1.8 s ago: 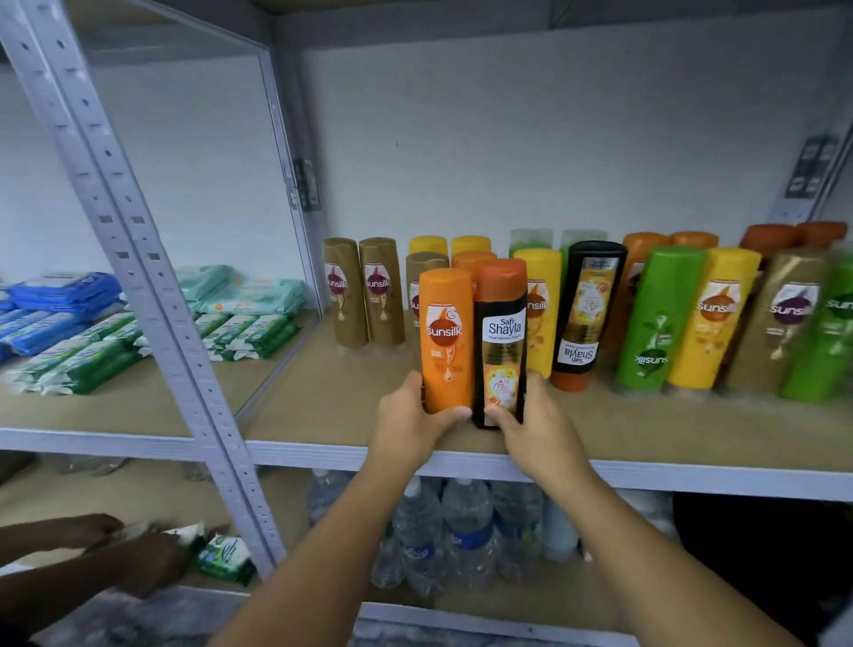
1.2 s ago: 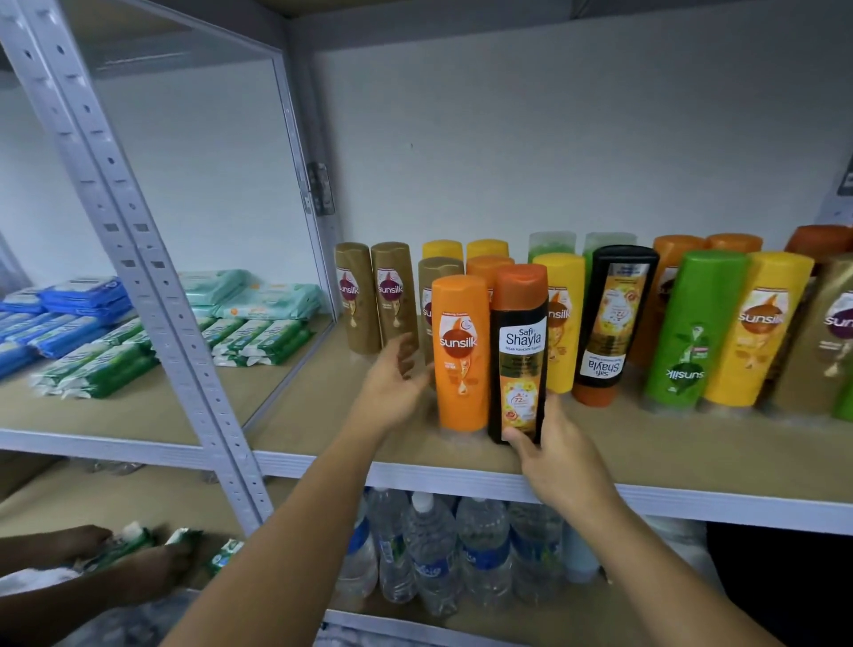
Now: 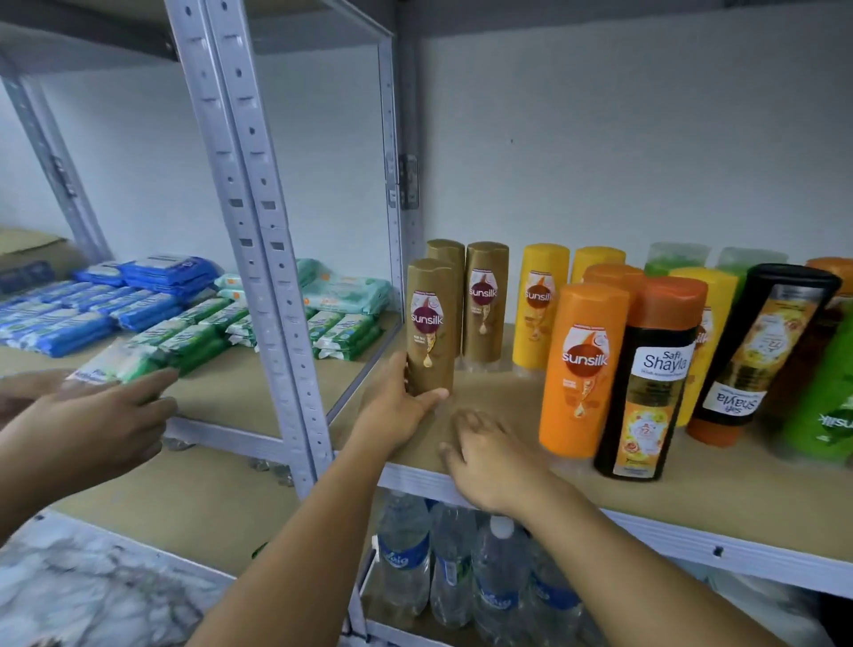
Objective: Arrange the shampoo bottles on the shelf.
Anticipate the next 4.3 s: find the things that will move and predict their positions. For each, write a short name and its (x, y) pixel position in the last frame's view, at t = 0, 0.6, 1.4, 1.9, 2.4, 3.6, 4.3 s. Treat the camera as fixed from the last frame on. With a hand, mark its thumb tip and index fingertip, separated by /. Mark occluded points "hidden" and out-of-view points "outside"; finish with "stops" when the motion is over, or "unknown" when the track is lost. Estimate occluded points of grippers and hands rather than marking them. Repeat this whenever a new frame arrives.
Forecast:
orange Sunsilk bottle: (584, 371) (584, 371) (584, 371) (584, 371) (594, 371) (680, 380) (680, 380)
black Safi Shayla bottle with orange cap: (650, 380) (650, 380) (650, 380) (650, 380) (666, 385) (759, 396) (759, 396)
gold Sunsilk bottle: (431, 331) (438, 316) (477, 306) stops
yellow Sunsilk bottle: (709, 334) (709, 334) (709, 334) (709, 334) (709, 334) (709, 334) (724, 268)
left hand: (445, 391)/(422, 371) (454, 373)/(429, 366) (516, 473)/(500, 488) (593, 469)/(556, 409) (606, 454)/(574, 405) (731, 250)/(709, 231) (740, 247)/(704, 218)
right hand: (444, 439)/(458, 417) (444, 436)/(461, 402) (590, 547)/(571, 485) (674, 498)/(690, 439) (650, 455)/(670, 406) (747, 495)/(748, 464) (731, 524)/(739, 504)

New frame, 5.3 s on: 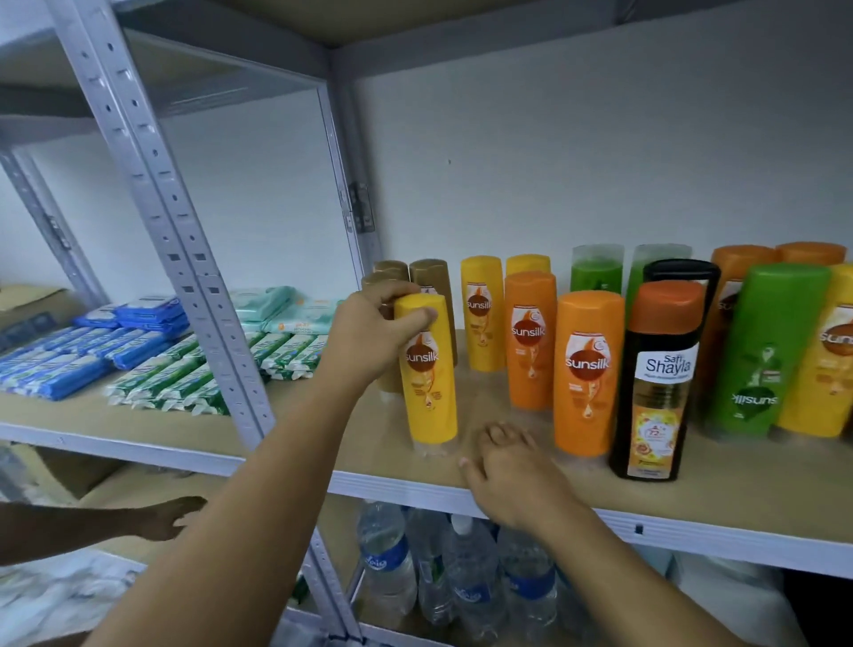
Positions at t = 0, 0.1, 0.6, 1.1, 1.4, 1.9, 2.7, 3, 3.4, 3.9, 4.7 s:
yellow Sunsilk bottle: (426, 370) (426, 369) (438, 358) (477, 333) stops
gold Sunsilk bottle: outside outside outside outside outside outside outside outside outside outside (723, 425)
left hand: (427, 310)/(421, 288) (431, 315)/(419, 290) (458, 408)/(440, 383) (491, 381)/(474, 368) (483, 423)/(468, 405) (538, 493)/(520, 495) (800, 542)/(770, 533) outside/(821, 496) outside/(816, 496) outside/(819, 495) (612, 539)/(610, 504)
right hand: (467, 456)/(482, 425) (467, 454)/(482, 423) (480, 458)/(496, 431) (480, 457)/(493, 421) (492, 470)/(494, 436) (600, 531)/(593, 490) (844, 513)/(844, 540) outside outside outside (681, 514)/(709, 461)

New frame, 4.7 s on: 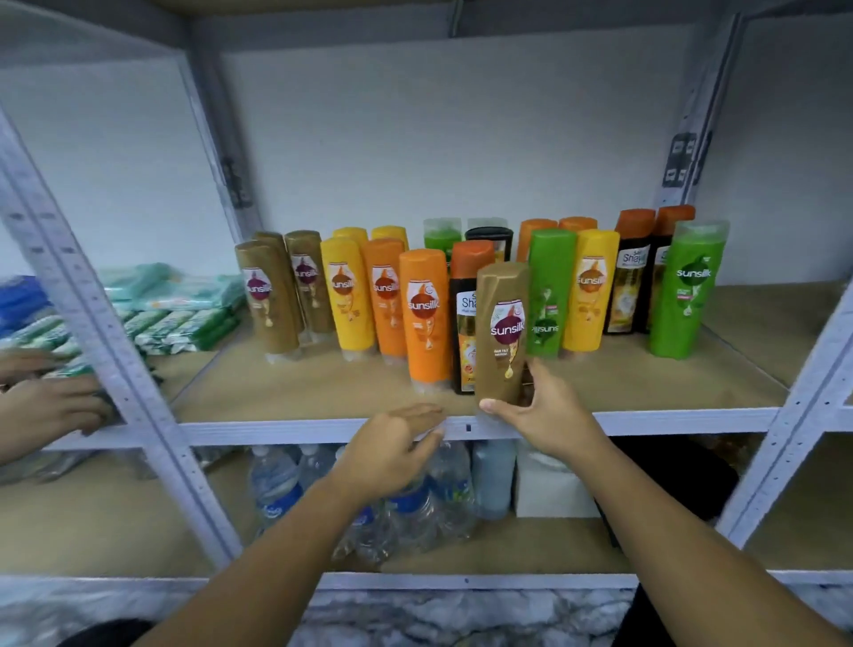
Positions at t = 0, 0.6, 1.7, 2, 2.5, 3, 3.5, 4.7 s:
orange Sunsilk bottle: (426, 317) (426, 317) (426, 317) (426, 317) (426, 317) (426, 317) (426, 317) (472, 310)
black Safi Shayla bottle with orange cap: (465, 317) (465, 317) (465, 317) (465, 317) (465, 317) (465, 317) (465, 317) (519, 311)
gold Sunsilk bottle: (501, 335) (347, 335) (302, 303) stops
left hand: (441, 429)/(445, 410) (290, 403)/(289, 406) (292, 386)/(286, 388) (293, 386)/(288, 388) (314, 397)/(309, 405) (400, 416)/(392, 420) (433, 375)/(408, 332) (477, 366)/(463, 347)
right hand: (483, 403)/(502, 365) (334, 397)/(359, 362) (307, 349)/(322, 335) (305, 346)/(319, 335) (333, 402)/(339, 391) (430, 428)/(428, 403) (478, 385)/(497, 362) (508, 365)/(519, 343)

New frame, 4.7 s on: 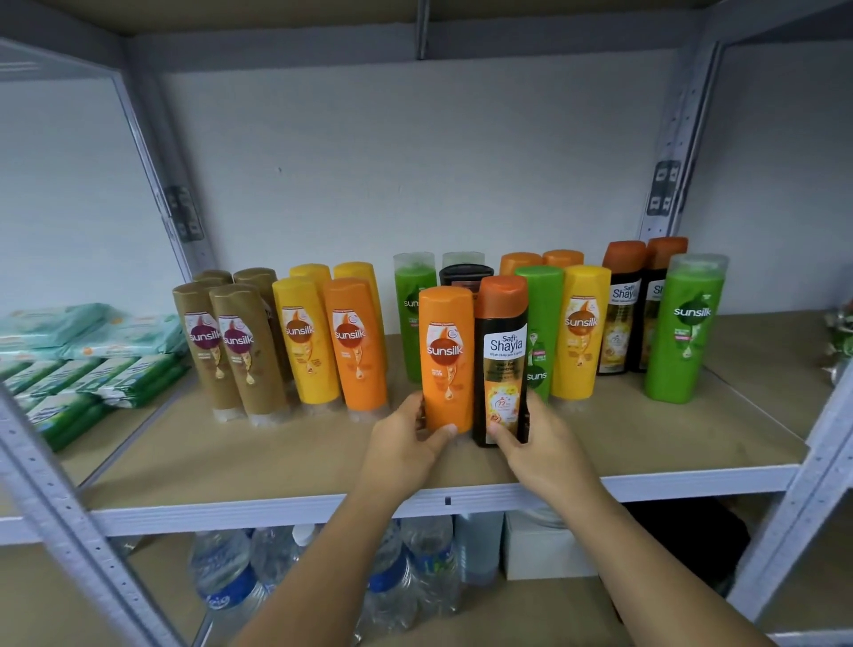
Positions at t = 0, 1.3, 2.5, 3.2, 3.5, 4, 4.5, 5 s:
orange Sunsilk bottle: (356, 345) (355, 342) (410, 387) (555, 373) (554, 367) stops
yellow Sunsilk bottle: (581, 332) (581, 332) (581, 332) (581, 332) (581, 332) (581, 332) (614, 343) (587, 396)
left hand: (455, 426)/(439, 401) (322, 381)/(288, 351) (378, 456)/(372, 424) (436, 450)/(426, 459) (431, 452)/(423, 453) (428, 446)/(421, 453) (428, 445)/(424, 440) (402, 462)/(376, 482)
right hand: (491, 423)/(503, 395) (339, 400)/(378, 351) (398, 454)/(429, 397) (539, 438)/(560, 397) (553, 420)/(549, 387) (568, 375)/(603, 343) (595, 396)/(617, 370) (561, 457)/(586, 438)

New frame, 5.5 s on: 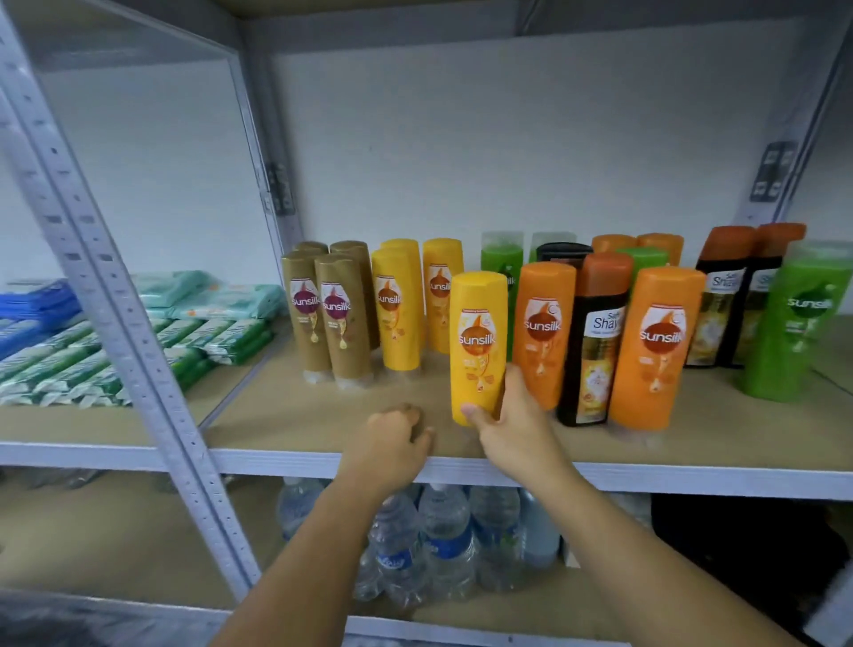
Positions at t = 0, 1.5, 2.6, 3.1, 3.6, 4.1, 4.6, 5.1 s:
orange Sunsilk bottle: (542, 334) (542, 334) (542, 334) (542, 334) (543, 336) (560, 349) (617, 360) (663, 352)
orange Sunsilk bottle: (656, 350) (656, 350) (656, 350) (656, 350) (657, 349) (682, 348) (695, 338) (716, 261)
yellow Sunsilk bottle: (478, 348) (445, 308) stops
left hand: (431, 425)/(414, 438) (410, 353)/(383, 324) (517, 449)/(501, 454) (550, 425)/(521, 362) (553, 398)/(523, 358) (563, 413)/(542, 378) (622, 435)/(595, 388) (671, 430)/(620, 404)
right hand: (464, 401)/(484, 366) (440, 363)/(456, 337) (548, 459)/(552, 460) (654, 449)/(650, 439) (632, 408)/(660, 364) (660, 410)/(683, 366) (676, 400)/(700, 363) (698, 410)/(709, 384)

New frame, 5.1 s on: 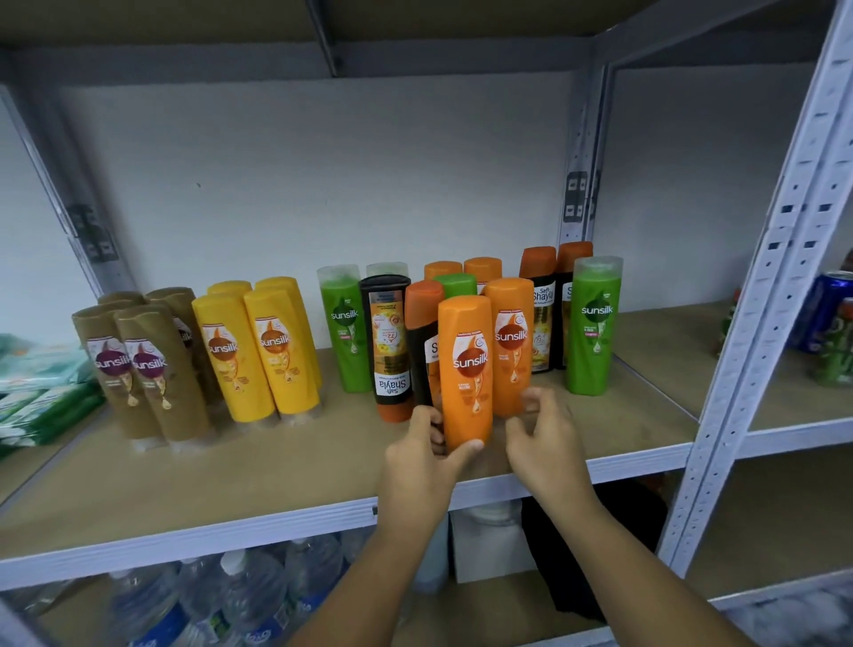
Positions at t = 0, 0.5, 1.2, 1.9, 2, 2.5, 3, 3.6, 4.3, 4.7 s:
orange Sunsilk bottle: (467, 372) (468, 370) (512, 362) stops
black Safi Shayla bottle with orange cap: (424, 347) (427, 358) (470, 356) stops
green Sunsilk bottle with clear cap: (592, 326) (592, 326) (592, 326) (592, 326) (594, 326) (592, 320) (589, 364) (444, 395) (406, 377) (407, 378)
black Safi Shayla bottle with orange cap: (389, 347) (389, 347) (389, 347) (389, 347) (389, 347) (389, 347) (389, 347) (389, 347) (384, 330) (404, 288)
left hand: (484, 444)/(443, 425) (439, 423)/(418, 381) (478, 418)/(458, 376) (461, 445)/(437, 452) (461, 445)/(437, 450) (463, 440)/(441, 418) (447, 454)/(426, 443) (364, 469)/(351, 475) (389, 405)/(387, 381) (388, 410)/(390, 384)
right hand: (512, 419)/(521, 393) (449, 433)/(484, 382) (491, 422)/(523, 387) (570, 385)/(610, 365) (570, 380)/(628, 358) (569, 372)/(597, 357) (567, 423)/(595, 411) (430, 465)/(451, 424) (393, 441)/(418, 406) (403, 443)/(420, 407)

